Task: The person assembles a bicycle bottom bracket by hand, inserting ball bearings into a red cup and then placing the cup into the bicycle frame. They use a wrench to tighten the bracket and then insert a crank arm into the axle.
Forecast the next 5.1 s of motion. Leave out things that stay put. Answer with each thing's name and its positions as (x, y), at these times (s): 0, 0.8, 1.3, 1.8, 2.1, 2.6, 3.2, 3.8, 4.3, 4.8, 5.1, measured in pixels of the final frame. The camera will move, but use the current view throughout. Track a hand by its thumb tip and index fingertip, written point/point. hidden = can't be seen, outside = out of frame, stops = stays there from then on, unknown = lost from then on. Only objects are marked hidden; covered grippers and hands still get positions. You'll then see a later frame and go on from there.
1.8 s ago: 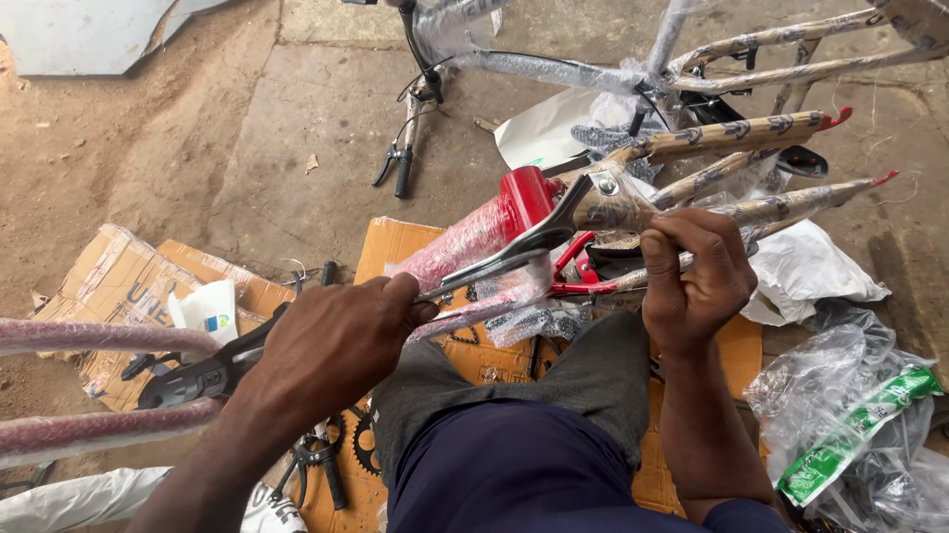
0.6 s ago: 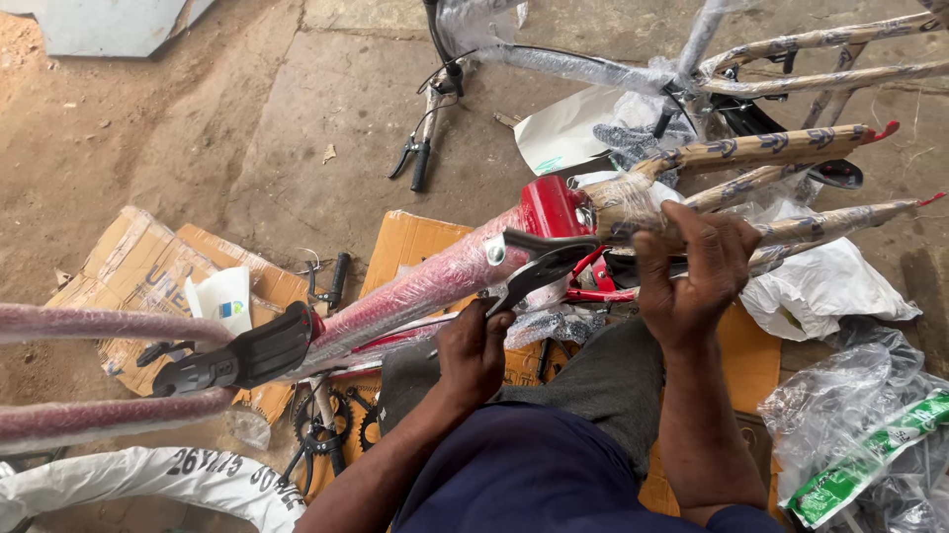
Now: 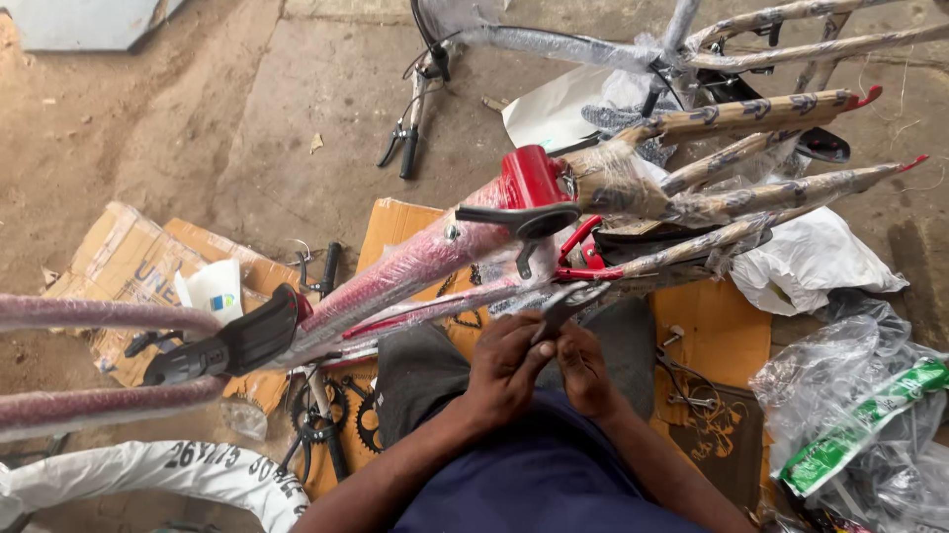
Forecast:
red bubble-wrapped bicycle frame: (449, 241) (450, 240) (459, 228) (461, 222) (462, 222) (460, 225) (469, 228) (463, 223) (465, 222) (465, 224) (463, 230)
large silver double-ended wrench: (552, 318) (584, 296) (573, 302) (476, 287) (456, 287) (438, 297) (488, 286) (498, 262) (527, 252) (540, 240) (542, 238)
silver kickstand bracket: (537, 221) (538, 220) (547, 213) (554, 209) (557, 207) (558, 210) (559, 213) (551, 207) stops
left hand: (543, 344)/(548, 332) (548, 249)/(483, 214) (478, 244)/(476, 206) (458, 269)/(481, 203) (452, 279)/(488, 206) (450, 283)/(483, 228) (452, 283)/(461, 253) (476, 277)/(480, 193) (462, 255)/(479, 183) (535, 250)/(533, 118) (542, 244)/(527, 112)
right hand: (566, 338)/(541, 314) (572, 310)/(564, 302) (573, 312)/(561, 306) (482, 294)/(453, 280) (459, 295)/(415, 283) (459, 290)/(392, 305) (493, 293)/(460, 300) (500, 272)/(468, 266) (520, 268)/(499, 275) (498, 258)/(494, 280) (515, 257)/(504, 258)

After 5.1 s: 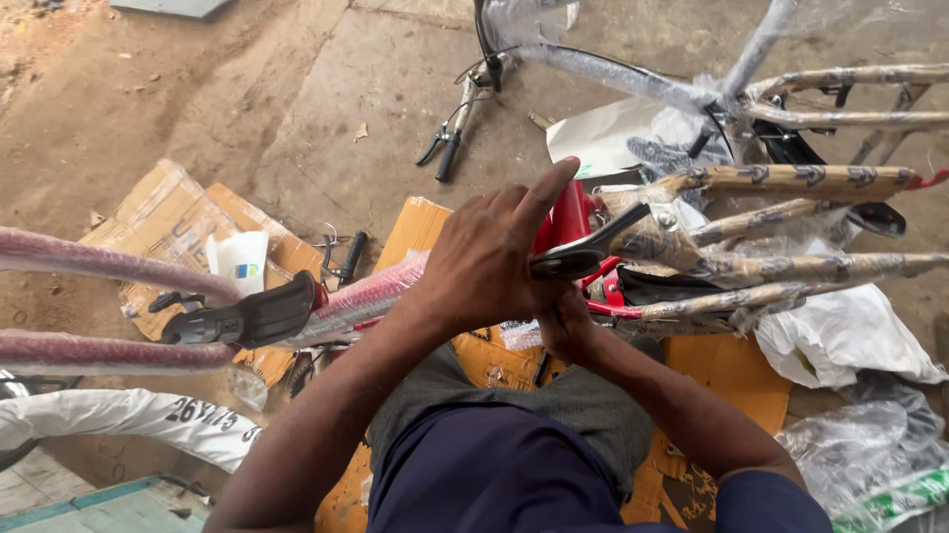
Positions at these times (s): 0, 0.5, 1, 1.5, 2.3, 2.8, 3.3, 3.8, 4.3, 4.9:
red bubble-wrapped bicycle frame: (482, 258) (491, 261) (487, 252) (475, 251) (475, 257) (484, 261) (502, 241) (510, 266) stops
large silver double-ended wrench: (560, 277) (557, 276) (565, 290) (565, 289) (556, 289) (566, 297) (618, 377) (775, 281) (688, 276) (870, 251)
silver kickstand bracket: (569, 256) (597, 252) (589, 261) (560, 256) (576, 253) (583, 257) (592, 245) (601, 270) (602, 269) (596, 274)
left hand: (558, 287)/(564, 156) (581, 287)/(559, 169) (575, 294)/(561, 166) (562, 291)/(551, 161) (575, 294)/(532, 173) (586, 296)/(533, 186) (536, 266)/(539, 198) (522, 315)/(535, 260) (525, 316)/(522, 267) (523, 322)/(517, 267)
right hand: (530, 291)/(519, 289) (543, 303)/(544, 307) (559, 312)/(540, 316) (556, 308)/(548, 327) (563, 297)/(544, 322) (585, 297)/(567, 322) (596, 388)/(584, 361) (730, 366)/(739, 284) (677, 348)/(663, 286) (773, 293)/(751, 289)

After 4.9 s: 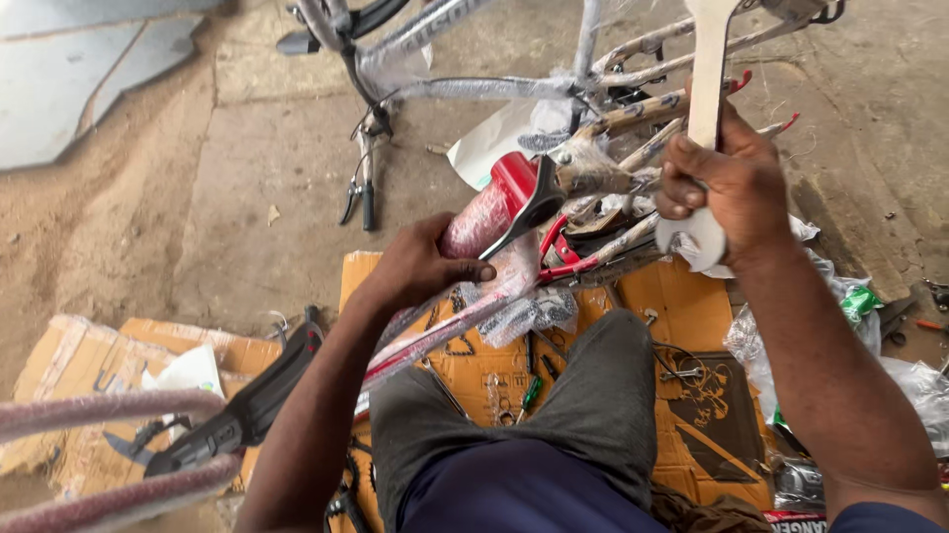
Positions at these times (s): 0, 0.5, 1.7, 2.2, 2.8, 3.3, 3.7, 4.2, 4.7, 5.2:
red bubble-wrapped bicycle frame: (464, 237) (468, 246) (466, 231) (462, 231) (467, 226) (461, 240) (461, 243) (456, 249) (421, 230) (421, 230)
large silver double-ended wrench: (703, 111) (590, 207) (514, 354) (531, 329) (528, 353) (703, 216) (712, 192) (635, 268) (690, 307) (757, 378)
left hand: (491, 279)/(464, 242) (494, 282)/(466, 236) (425, 228)/(432, 223) (418, 229)/(419, 228) (422, 229)/(421, 231) (415, 238)/(422, 237) (412, 241)/(419, 238) (423, 258)/(408, 242) (611, 339)/(618, 319) (697, 333)/(696, 342)
right hand: (660, 166)/(645, 172) (630, 198)/(621, 183) (531, 364)/(519, 332) (541, 359)/(528, 326) (547, 366)/(537, 338) (685, 241)/(706, 213) (697, 220)/(714, 189) (629, 283)/(640, 249) (669, 318)/(671, 295) (743, 384)/(740, 369)

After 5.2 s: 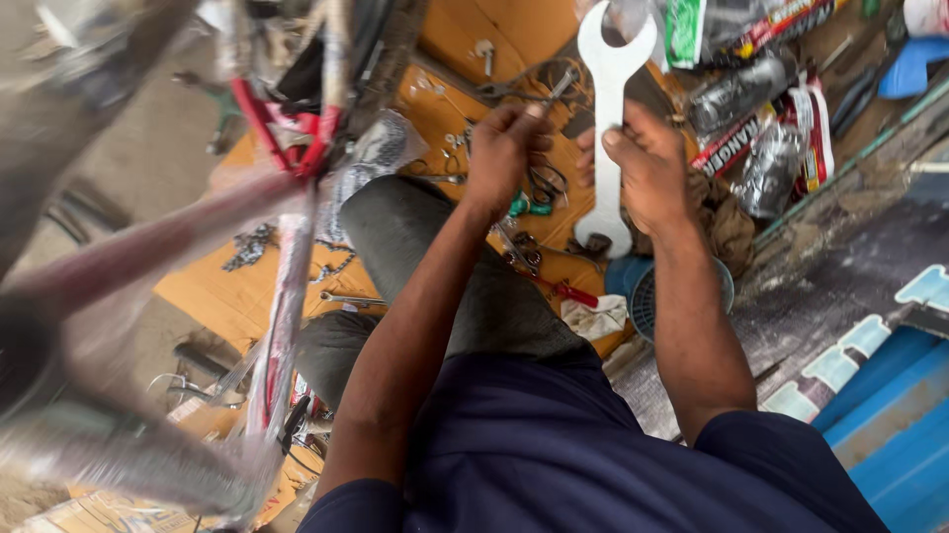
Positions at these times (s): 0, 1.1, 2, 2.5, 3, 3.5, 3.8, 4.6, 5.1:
red bubble-wrapped bicycle frame: (178, 326) (178, 326) (178, 326) (178, 326) (178, 326) (178, 326) (178, 326) (168, 261) (167, 251)
large silver double-ended wrench: (608, 130) (584, 180) stops
black bottom bracket axle: hidden hidden (496, 130) (502, 136) (451, 134) (336, 139) (310, 112) outside outside
black bearing cup: hidden hidden hidden hidden (493, 75) (333, 82) (304, 87) outside outside
left hand: (533, 113)/(541, 120) (490, 145)/(483, 149) (475, 111)/(505, 109) (480, 118)/(510, 106) (452, 171)/(441, 137) (359, 163)/(329, 161) (346, 130)/(315, 138) outside outside
right hand: (605, 136)/(594, 119) (480, 236)/(484, 237) (501, 276)/(502, 273) (533, 243)/(537, 253) (521, 57)/(494, 57) (353, 60)/(321, 49) (329, 91)/(271, 40) outside outside

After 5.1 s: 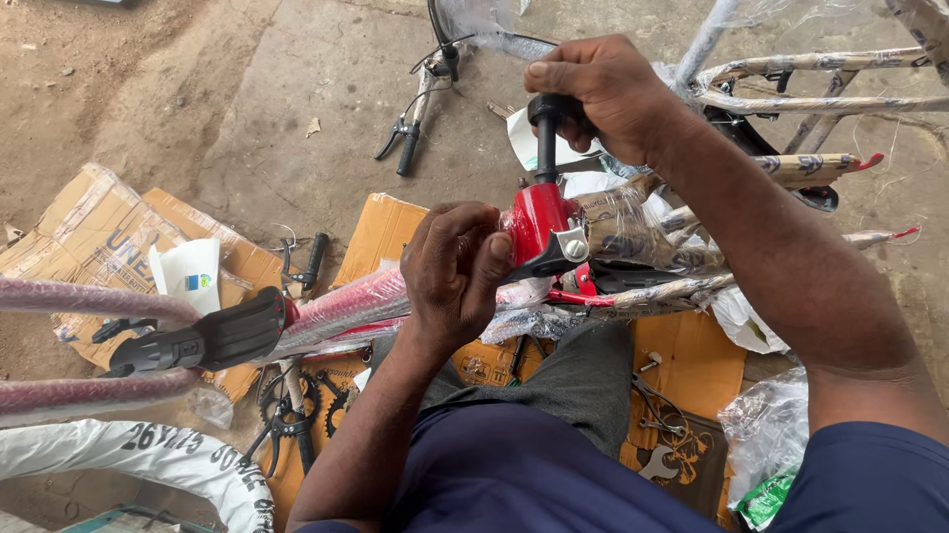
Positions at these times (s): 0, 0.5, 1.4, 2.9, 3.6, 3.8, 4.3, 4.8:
red bubble-wrapped bicycle frame: (452, 264) (455, 265) (460, 264) (438, 231) (434, 226) (425, 261) (418, 287) (472, 303)
black bottom bracket axle: (546, 151) (545, 164) (544, 171) (568, 258) (536, 234) (528, 228) (537, 243) (601, 300)
black bearing cup: (552, 111) (544, 133) (542, 149) hidden hidden (516, 179) (524, 184) (589, 241)
left hand: (503, 238)/(492, 216) (525, 270)/(503, 201) (524, 270)/(507, 205) (528, 265)/(495, 154) (512, 253)/(474, 150) (512, 281)/(473, 165) (540, 280)/(503, 198) (558, 327)/(544, 265)
right hand: (538, 67)/(532, 84) (523, 95)/(522, 119) (521, 114)/(523, 138) (534, 206)/(522, 172) unknown

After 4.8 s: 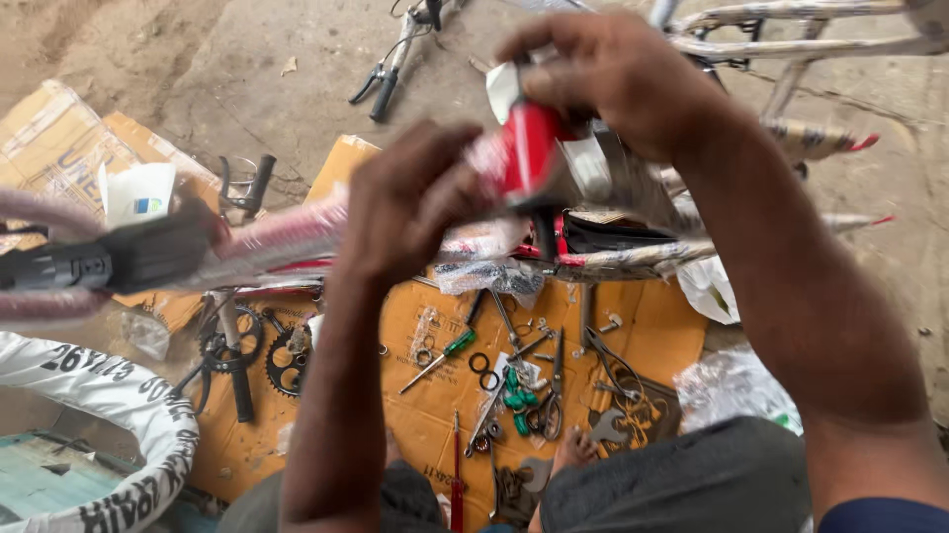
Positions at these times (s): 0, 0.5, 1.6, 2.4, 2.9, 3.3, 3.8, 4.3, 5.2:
red bubble-wrapped bicycle frame: (408, 200) (467, 401) (497, 420) (499, 428) stops
black bottom bracket axle: (537, 178) (644, 385) (673, 413) (676, 414) (683, 415) (686, 420) (698, 427) stops
black bearing cup: (528, 101) (642, 375) (675, 415) (676, 418) (681, 421) (682, 426) (694, 434) (694, 434) (700, 442)
left hand: (473, 173)/(478, 131) (624, 457)/(591, 373) (638, 501)/(665, 402) (643, 503)/(659, 408) (648, 505)/(665, 416) (653, 514)/(652, 417) (660, 527)/(664, 418) (657, 530)/(673, 413) (659, 531)/(680, 427)
right hand: (528, 78)/(503, 58) (656, 375)/(622, 306) (707, 415)/(651, 328) (692, 415)/(648, 370) (695, 425)/(654, 371) (698, 443)/(650, 365) (716, 447)/(666, 368) (718, 448)/(669, 363) (732, 443)/(672, 365)

